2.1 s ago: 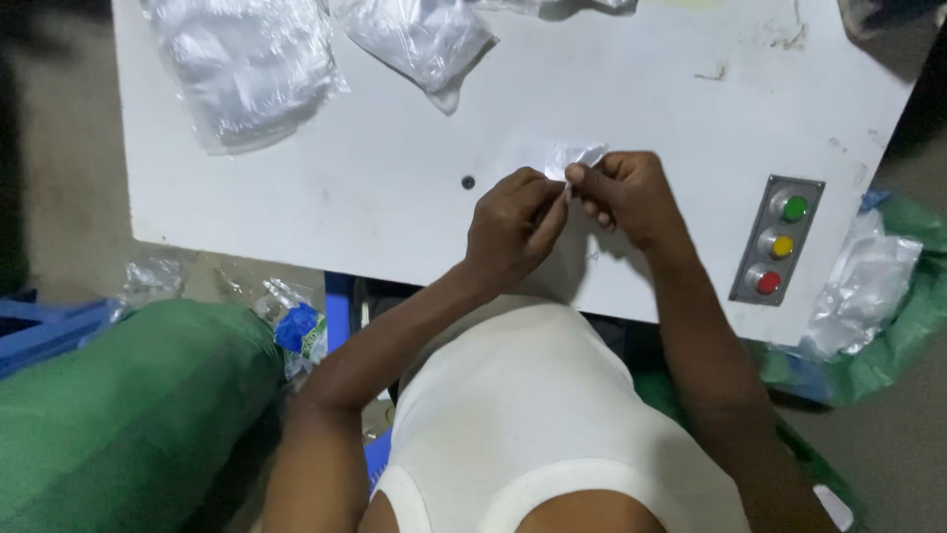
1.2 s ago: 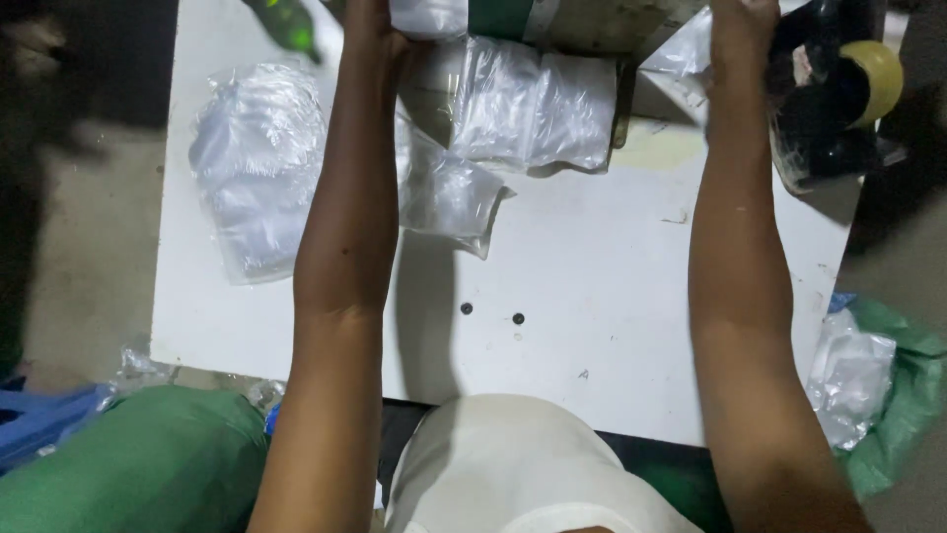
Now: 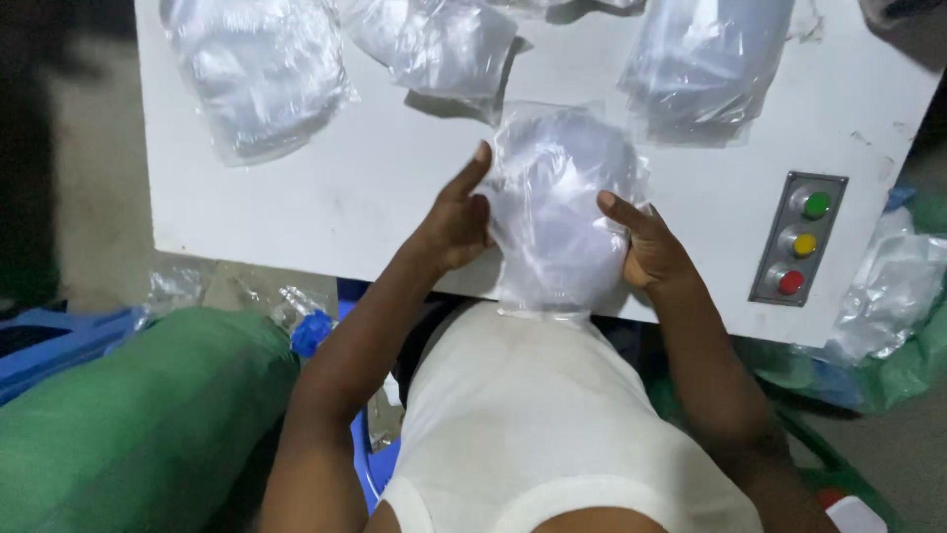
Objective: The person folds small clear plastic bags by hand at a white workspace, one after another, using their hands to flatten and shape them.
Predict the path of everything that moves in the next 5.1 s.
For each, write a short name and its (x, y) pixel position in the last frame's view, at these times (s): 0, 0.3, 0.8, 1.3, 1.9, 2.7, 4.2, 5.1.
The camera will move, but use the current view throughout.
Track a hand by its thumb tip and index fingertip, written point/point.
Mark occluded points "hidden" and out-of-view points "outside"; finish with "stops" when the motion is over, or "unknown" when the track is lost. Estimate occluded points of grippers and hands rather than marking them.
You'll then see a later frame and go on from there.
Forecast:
bundle of clear plastic bags: (562, 207) (638, 93) (553, 159) (553, 160) (590, 171) (611, 199) (562, 208) (775, 192)
single clear plastic bag: hidden hidden hidden hidden (272, 67) (537, 190) (565, 129) (620, 186)
left hand: (485, 132)/(526, 190) (571, 155)/(545, 117) (534, 164)/(524, 124) (531, 177)/(525, 165) (261, 70)/(227, 69) (442, 160)/(523, 181) (515, 183)/(517, 177) (570, 182)/(559, 181)
right hand: (605, 196)/(594, 183) (602, 135)/(601, 128) (543, 246)/(591, 156) (556, 197)/(560, 178) (590, 199)/(593, 179) (604, 219)/(593, 213) (555, 233)/(571, 210) (774, 212)/(814, 176)

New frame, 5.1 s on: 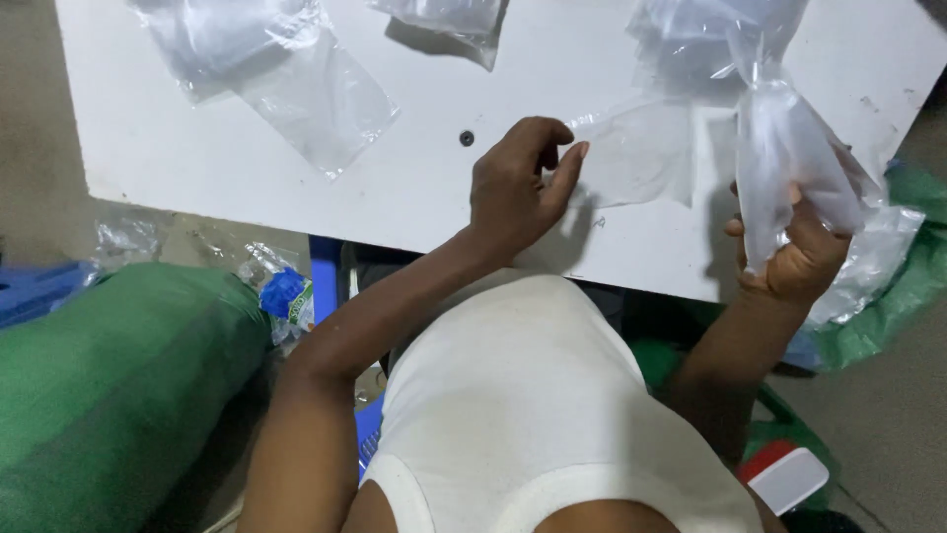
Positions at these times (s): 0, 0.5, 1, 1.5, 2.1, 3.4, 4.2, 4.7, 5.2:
bundle of clear plastic bags: (787, 163) (819, 212) (663, 199) (625, 193) (562, 181) (495, 109) (472, 100) (459, 84) (459, 84)
bundle of clear plastic bags: (710, 37) (710, 37) (710, 37) (710, 37) (710, 37) (710, 37) (648, 59) (624, 67) (643, 73)
single clear plastic bag: (633, 152) (672, 191) (557, 191) (528, 187) (539, 89) hidden hidden hidden hidden
left hand: (579, 146)/(566, 145) (633, 150)/(644, 156) (463, 62)/(537, 87) (477, 171)/(476, 180) (544, 171)/(518, 175) (573, 179)/(581, 163) (543, 137)/(542, 104) (646, 127)/(631, 118) (576, 159)/(567, 151)
right hand: (786, 184)/(829, 147) (807, 240)/(859, 215) (669, 205)/(659, 214) (622, 218)/(619, 216) (592, 213)/(591, 175) (553, 140)/(539, 146) unknown

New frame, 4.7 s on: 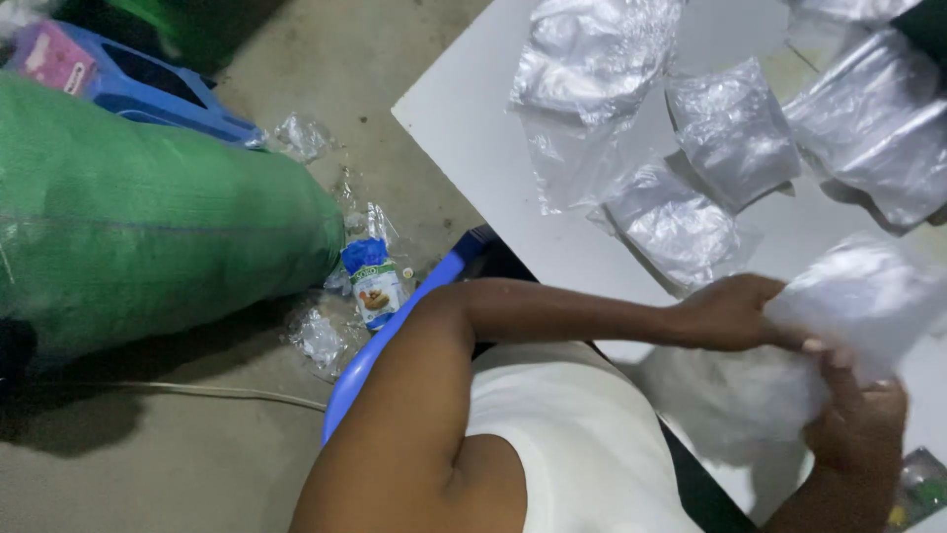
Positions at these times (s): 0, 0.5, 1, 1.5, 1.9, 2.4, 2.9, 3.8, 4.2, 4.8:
bundle of clear plastic bags: (858, 303) (806, 316) (800, 334) (797, 352) (816, 377) (826, 378) (861, 399) (862, 401) (826, 376) (856, 366)
single clear plastic bag: (574, 163) (574, 163) (574, 163) (586, 150) (667, 213) (840, 336) (822, 305) (803, 343) (832, 339) hidden
left hand: (816, 351)/(794, 338) (725, 335)/(717, 324) (756, 328)/(720, 281) (624, 192)/(617, 178) (688, 233)/(687, 237) (788, 292)/(771, 303) (761, 312)/(748, 303) (758, 326)/(752, 311) (745, 308)/(816, 309) (748, 342)/(748, 337)
right hand: (818, 347)/(823, 386) (745, 376)/(814, 380) (746, 342)/(783, 333) (760, 357)/(796, 345) (792, 386)/(829, 382) (781, 389)/(802, 373) (802, 396)/(824, 384) (804, 386)/(823, 371) (761, 369)/(812, 345) (800, 357)/(823, 349)

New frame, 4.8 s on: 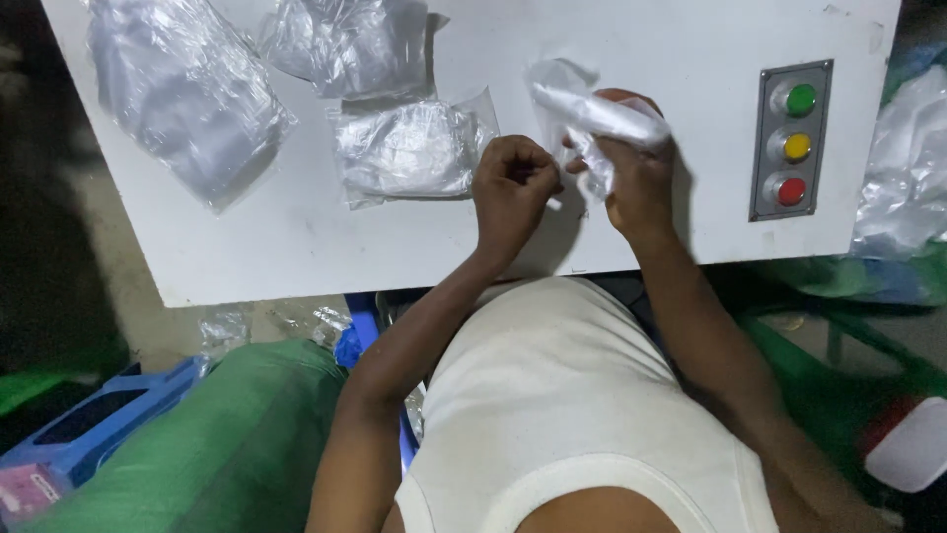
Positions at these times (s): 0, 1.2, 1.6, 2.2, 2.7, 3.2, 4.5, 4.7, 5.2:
bundle of clear plastic bags: (599, 118) (562, 151) (529, 152) (562, 195) (544, 183) (551, 220) (495, 118) (518, 115) (560, 121)
left hand: (550, 166)/(542, 166) (564, 190)/(565, 136) (583, 192)/(580, 159) (538, 171)/(531, 150) (531, 170)/(494, 125) (541, 167)/(541, 163) (508, 156)/(504, 145) (546, 151)/(548, 152) (499, 128)/(506, 105)
right hand: (589, 134)/(598, 108) (549, 117)/(553, 49) (574, 98)/(568, 41) (590, 168)/(596, 144) (617, 145)/(615, 116) (559, 164)/(556, 154) outside (748, 1)/(751, 15) (559, 137)/(579, 95)

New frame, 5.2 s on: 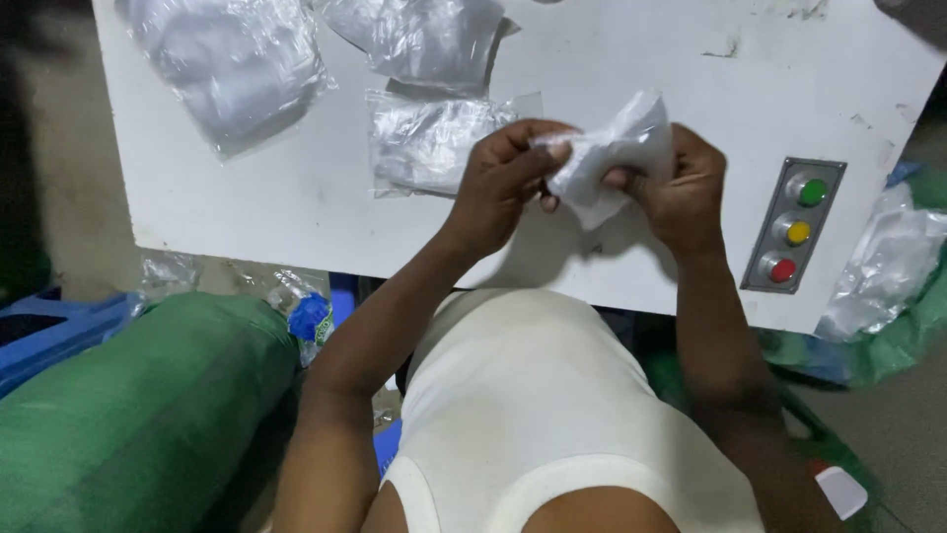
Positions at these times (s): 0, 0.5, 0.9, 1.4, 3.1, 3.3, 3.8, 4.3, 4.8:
bundle of clear plastic bags: (436, 144) (546, 222) (532, 212) (530, 233) (467, 136) stops
bundle of clear plastic bags: (610, 160) (632, 45) stops
bundle of clear plastic bags: hidden hidden hidden hidden hidden outside (558, 163) (590, 229) (582, 191)
bundle of clear plastic bags: hidden hidden hidden hidden outside outside (802, 69) stops
left hand: (560, 156)/(568, 134) (507, 188)/(518, 192) (516, 207)/(504, 183) (522, 206)/(521, 201) outside outside (540, 147)/(529, 128) (579, 216)/(578, 207) (572, 172)/(559, 141)
right hand: (605, 175)/(632, 140) (561, 244)/(559, 200) (545, 215)/(565, 145) (539, 196)/(540, 186) outside outside (676, 162)/(623, 143) (602, 229)/(597, 206) (563, 234)/(573, 180)

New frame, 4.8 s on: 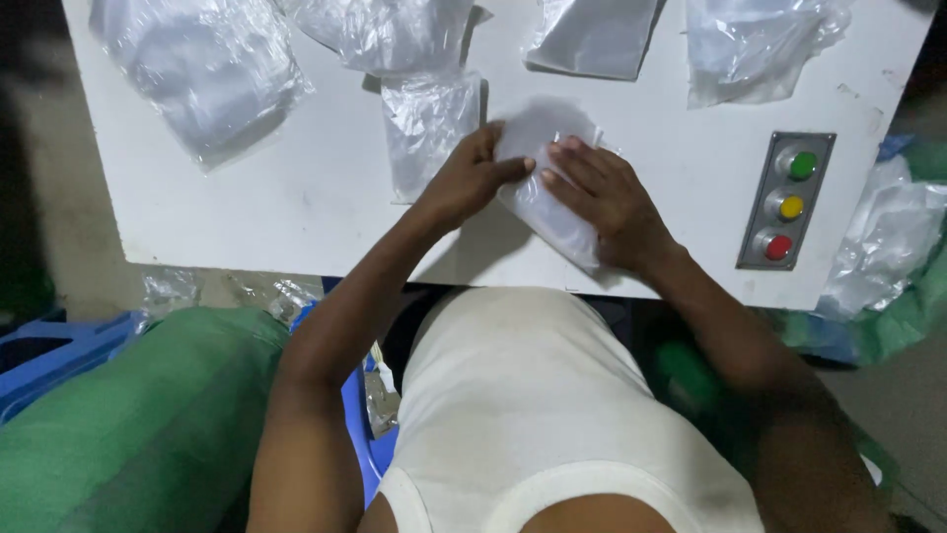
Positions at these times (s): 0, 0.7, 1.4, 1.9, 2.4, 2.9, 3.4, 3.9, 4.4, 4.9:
bundle of clear plastic bags: (555, 178) (550, 186) (629, 179) (631, 193) (654, 189) (582, 181) (587, 187) (583, 180) (553, 122) (548, 124)
single clear plastic bag: hidden hidden (344, 111) (605, 120) (570, 111) (546, 209) (544, 208) (585, 120) hidden hidden
left hand: (542, 158)/(529, 128) (476, 144)/(463, 114) (344, 112)/(354, 114) (537, 142)/(553, 153) (546, 153)/(535, 150) (546, 171)/(508, 172) (527, 150)/(521, 133) (520, 159)/(542, 128) (581, 169)/(584, 160) (592, 210)/(598, 192)
right hand: (540, 223)/(545, 167) (546, 195)/(554, 151) (618, 186)/(639, 154) (621, 208)/(622, 182) (622, 195)/(645, 157) (587, 197)/(590, 164) (580, 211)/(586, 177) (574, 194)/(577, 157) (574, 148)/(584, 146) (591, 171)/(571, 164)

